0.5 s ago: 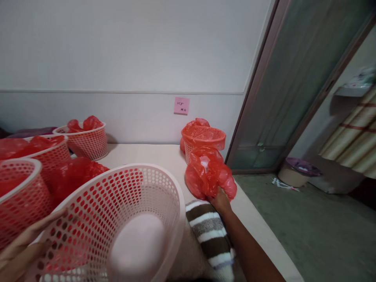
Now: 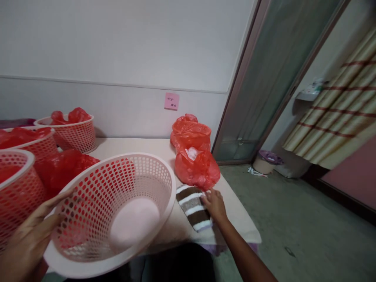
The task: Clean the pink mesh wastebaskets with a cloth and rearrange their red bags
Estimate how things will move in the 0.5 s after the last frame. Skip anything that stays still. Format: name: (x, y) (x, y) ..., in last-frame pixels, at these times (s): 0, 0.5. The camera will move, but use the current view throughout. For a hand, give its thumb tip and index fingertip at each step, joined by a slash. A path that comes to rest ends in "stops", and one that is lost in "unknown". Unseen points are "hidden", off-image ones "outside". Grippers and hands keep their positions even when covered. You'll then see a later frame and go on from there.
right hand: (203, 195)/(206, 188) (196, 211)/(196, 206)

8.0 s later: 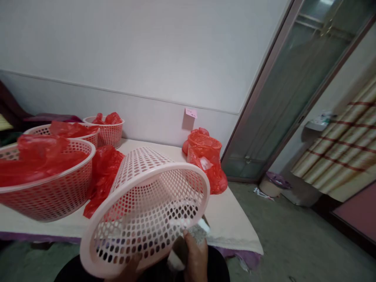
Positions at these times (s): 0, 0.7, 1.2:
pink mesh wastebasket: (147, 211) (149, 197) hidden
brown, grey and white striped cloth: (188, 241) (174, 241) (191, 231)
left hand: (132, 252)/(125, 230) (142, 236)/(147, 229) unknown
right hand: (186, 229)/(190, 222) (174, 234)/(177, 223) (184, 226)/(188, 218)

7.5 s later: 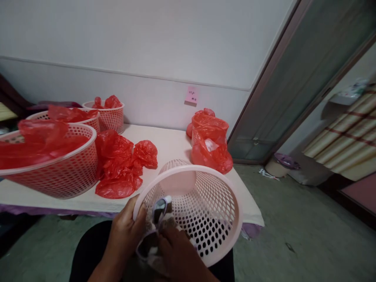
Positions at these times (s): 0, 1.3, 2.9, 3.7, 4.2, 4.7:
pink mesh wastebasket: (188, 211) (188, 211) (187, 208) (184, 198) (185, 204) (186, 202)
brown, grey and white striped cloth: (156, 231) (161, 209) (157, 217) (160, 212) (158, 206) (165, 224)
left hand: (145, 206)/(147, 200) (146, 216)/(151, 207) (144, 208)/(149, 198) (146, 208)/(147, 197) (146, 203)/(148, 191) (153, 184)/(155, 178)
right hand: (155, 272)/(154, 239) (162, 218)/(159, 211) (157, 235)/(153, 229) (149, 232)/(147, 213) (169, 217)/(167, 215) (174, 238)/(170, 231)

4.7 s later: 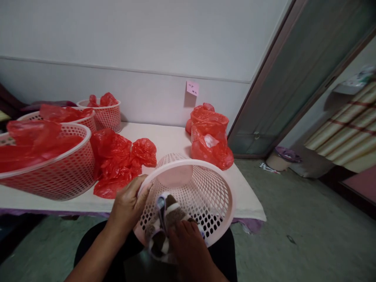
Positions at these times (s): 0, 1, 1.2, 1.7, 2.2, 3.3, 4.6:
pink mesh wastebasket: (184, 202) (186, 206) (185, 204) (187, 199) (189, 202) (192, 197) (190, 207)
brown, grey and white striped cloth: (164, 224) (178, 192) (162, 209) (161, 220) (165, 215) (167, 222) (171, 206)
left hand: (149, 185)/(152, 178) (150, 204)/(155, 192) (149, 197)/(152, 187) (157, 190)/(157, 184) (150, 206)/(154, 194) (159, 190)/(161, 181) (153, 204)/(155, 192)
right hand: (174, 237)/(170, 230) (191, 194)/(186, 187) (168, 228)/(165, 224) (165, 239)/(159, 226) (175, 226)/(171, 223) (171, 246)/(169, 233) (180, 218)/(176, 212)

